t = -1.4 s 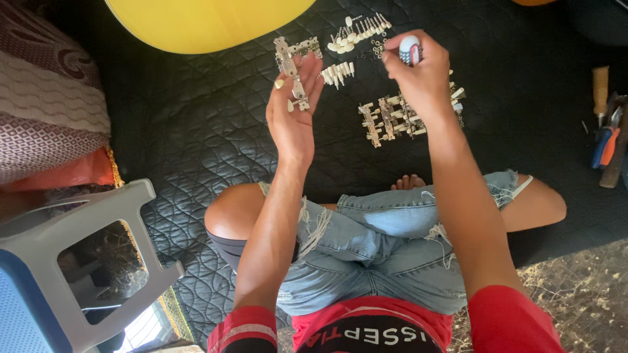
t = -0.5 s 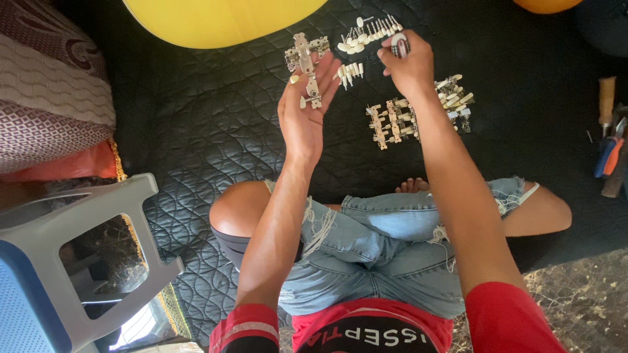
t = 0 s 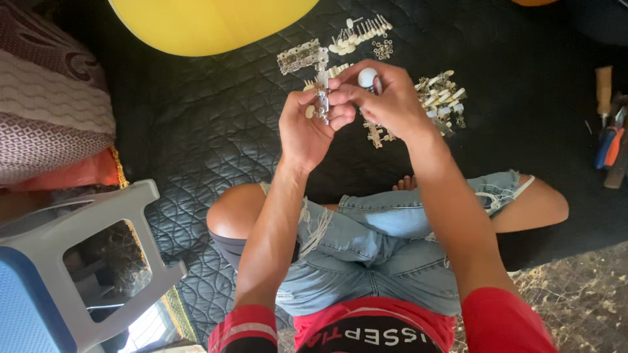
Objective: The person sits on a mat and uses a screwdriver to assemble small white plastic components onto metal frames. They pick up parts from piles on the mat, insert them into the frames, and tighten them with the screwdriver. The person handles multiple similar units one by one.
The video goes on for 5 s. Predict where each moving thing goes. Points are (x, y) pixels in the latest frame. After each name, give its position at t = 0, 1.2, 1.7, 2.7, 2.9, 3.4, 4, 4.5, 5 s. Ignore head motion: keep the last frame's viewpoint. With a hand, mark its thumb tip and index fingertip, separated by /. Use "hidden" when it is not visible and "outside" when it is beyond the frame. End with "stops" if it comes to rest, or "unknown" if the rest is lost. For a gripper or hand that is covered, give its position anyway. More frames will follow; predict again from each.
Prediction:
American flag screwdriver: (371, 81) (325, 83) (356, 86) (401, 114) (400, 112) (394, 124) (420, 108) (416, 111) (423, 105)
metal guitar tuner plate: (323, 84) (262, 73) (288, 73) (351, 85) (365, 99) (391, 91) (378, 120) (376, 119) (382, 119)
tuning key with white knob: (310, 87) (253, 83) (281, 87) (338, 96) (354, 103) hidden hidden hidden hidden
left hand: (313, 93)/(339, 85) (255, 82)/(272, 58) (280, 83)/(304, 62) (338, 98)/(364, 74) (348, 99)/(376, 79) (374, 108)/(392, 104) (365, 106)/(383, 108) (365, 106)/(371, 117) (370, 108)/(384, 111)
right hand: (338, 91)/(337, 85) (317, 85)/(329, 89) (332, 79)/(326, 76) (373, 120)/(372, 100) (374, 120)/(378, 100) (374, 117)/(374, 100) (401, 103)/(397, 88) (396, 117)/(396, 106) (395, 111)/(396, 105)

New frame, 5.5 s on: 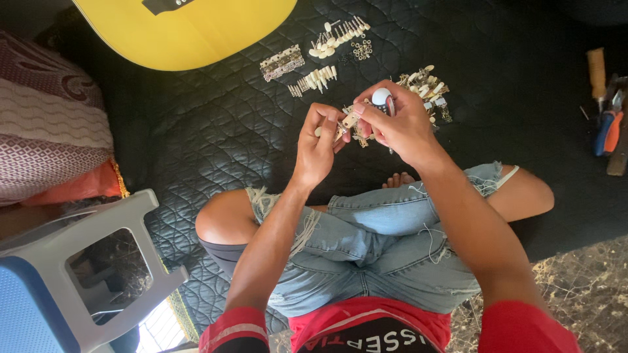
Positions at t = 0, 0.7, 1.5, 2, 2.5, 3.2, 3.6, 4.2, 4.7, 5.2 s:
American flag screwdriver: (386, 104) (385, 109) (373, 114) (374, 100) (368, 38) (344, 20) (327, 25) (332, 18) (361, 8) (347, 45)
metal guitar tuner plate: (347, 121) (348, 125) (348, 114) (340, 116) (276, 88) (262, 72) stops
tuning key with white knob: hidden hidden hidden (351, 99) (346, 76) (341, 53) (341, 53) (341, 53) (341, 53) hidden
left hand: (330, 115)/(344, 119) (333, 114)/(348, 118) (340, 115)/(345, 105) (334, 107)/(337, 92) (259, 88)/(270, 68) (247, 74)/(258, 58) stops
right hand: (356, 110)/(357, 106) (355, 115)/(358, 113) (351, 120)/(354, 108) (357, 108)/(360, 101) (357, 44)/(365, 44) (339, 28)/(339, 27) (325, 30)/(321, 17) (335, 25)/(335, 25) (359, 17)/(354, 14) (337, 55)/(347, 43)

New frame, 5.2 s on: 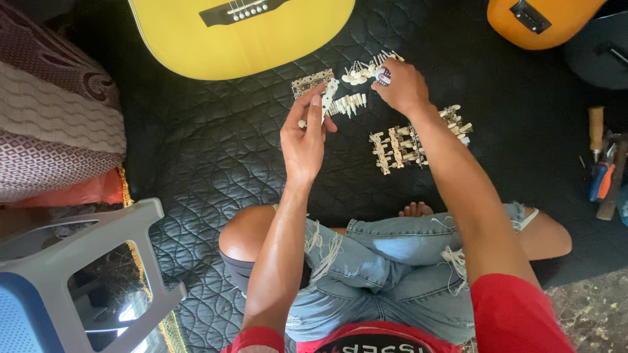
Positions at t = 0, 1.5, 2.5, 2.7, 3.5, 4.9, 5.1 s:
American flag screwdriver: (383, 76) (433, 158) (450, 160) (447, 162) (443, 166) (450, 154) (450, 154)
metal guitar tuner plate: (328, 99) (370, 111) (417, 124) (413, 127) (421, 135) (382, 124) (382, 124)
left hand: (317, 102)/(325, 86) (362, 125)/(370, 98) (408, 153)/(414, 135) (390, 143)/(406, 130) (398, 151)/(404, 138) (376, 140)/(381, 133) (376, 140)/(381, 133)
right hand: (372, 84)/(382, 73) (409, 164)/(407, 152) (424, 158)/(429, 145) (420, 159)/(425, 146) (414, 163)/(420, 151) (469, 157)/(466, 144) (468, 158)/(465, 144)

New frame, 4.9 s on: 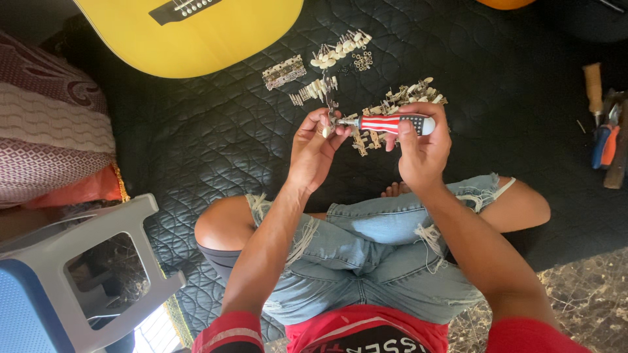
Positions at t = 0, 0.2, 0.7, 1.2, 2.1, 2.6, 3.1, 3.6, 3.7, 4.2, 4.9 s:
American flag screwdriver: (390, 125) (389, 125) (385, 129) (381, 133) (368, 136) (361, 142) (361, 144) (363, 150) (362, 151) (369, 145) (372, 137)
metal guitar tuner plate: (329, 102) (328, 102) (330, 107) (322, 108) (311, 105) (312, 105) (317, 106) (323, 109) (320, 109) (324, 106) (318, 111)
left hand: (323, 118)/(330, 112) (323, 119)/(330, 112) (322, 122)/(324, 115) (319, 122)/(322, 116) (308, 125)/(335, 113) (309, 121)/(334, 112) (309, 121)/(336, 119) (318, 123)/(339, 123) (315, 121)/(336, 121) (323, 130)/(339, 113) (332, 135)/(334, 108)
right hand: (406, 125)/(406, 112) (404, 126)/(405, 113) (400, 124)/(402, 119) (390, 132)/(396, 122) (377, 139)/(383, 126) (358, 149)/(373, 133) (358, 153)/(369, 136) (357, 157)/(365, 143) (358, 157)/(363, 143) (364, 151)/(383, 133) (382, 137)/(390, 118)

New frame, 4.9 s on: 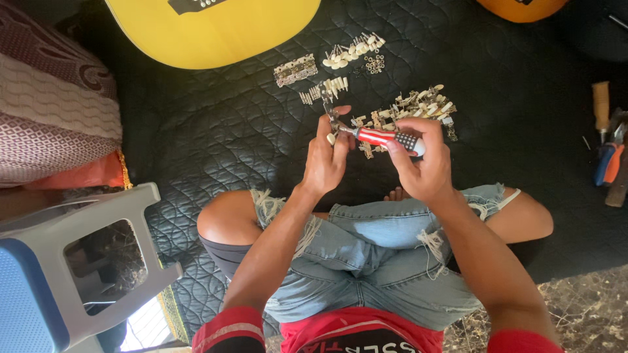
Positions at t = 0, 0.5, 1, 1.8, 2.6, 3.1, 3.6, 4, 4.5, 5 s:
American flag screwdriver: (384, 138) (382, 140) (383, 138) (381, 139) (375, 142) (378, 143) (388, 139) (415, 143) (395, 148) (407, 146)
metal guitar tuner plate: (330, 110) (333, 110) (332, 107) (331, 103) (326, 108) (324, 108) (324, 100) (344, 108) (364, 125) (364, 123)
left hand: (342, 134)/(346, 108) (340, 132)/(348, 108) (335, 131)/(351, 111) (333, 128)/(349, 108) (330, 129)/(344, 110) (327, 128)/(343, 108) (322, 122)/(331, 111) (333, 128)/(350, 119) (347, 144)/(370, 139) (355, 138)/(363, 124)
right hand: (394, 139)/(403, 121) (388, 149)/(403, 121) (393, 146)/(403, 119) (384, 148)/(399, 128) (381, 152)/(395, 130) (383, 154)/(395, 132) (395, 146)/(405, 126) (414, 131)/(413, 126) (369, 154)/(373, 141) (380, 147)/(384, 140)

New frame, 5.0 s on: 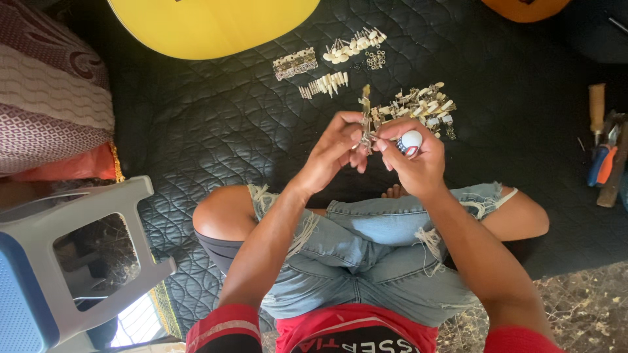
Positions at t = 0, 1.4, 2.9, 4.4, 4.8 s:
left hand: (357, 134)/(365, 120) (366, 140)/(370, 133) stops

